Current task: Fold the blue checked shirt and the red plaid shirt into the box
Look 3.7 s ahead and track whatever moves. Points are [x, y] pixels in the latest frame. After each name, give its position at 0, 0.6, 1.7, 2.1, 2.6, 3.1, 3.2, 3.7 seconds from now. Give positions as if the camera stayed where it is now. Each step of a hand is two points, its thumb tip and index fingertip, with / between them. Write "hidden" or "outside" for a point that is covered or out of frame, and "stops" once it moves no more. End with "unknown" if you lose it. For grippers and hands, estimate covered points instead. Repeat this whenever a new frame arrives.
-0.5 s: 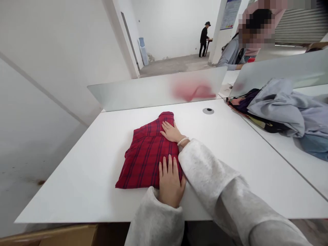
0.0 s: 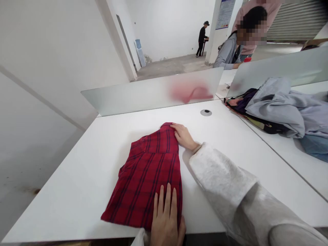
red plaid shirt: [149, 175] [151, 178] [166, 177] [164, 177] [164, 180] [171, 181] [171, 185] outside
left hand: [177, 212]/[176, 189] [174, 220]/[174, 197] [169, 178]/[165, 164] [150, 179]/[143, 166] [129, 206]/[129, 192] [154, 154]/[151, 145] [154, 159]/[149, 146] outside
right hand: [175, 133]/[169, 127] [179, 130]/[177, 131] [174, 139]/[169, 132] [173, 140]/[169, 133] [178, 133]/[174, 131] [181, 145]/[184, 144] [177, 151]/[178, 142] [28, 238]/[38, 180]

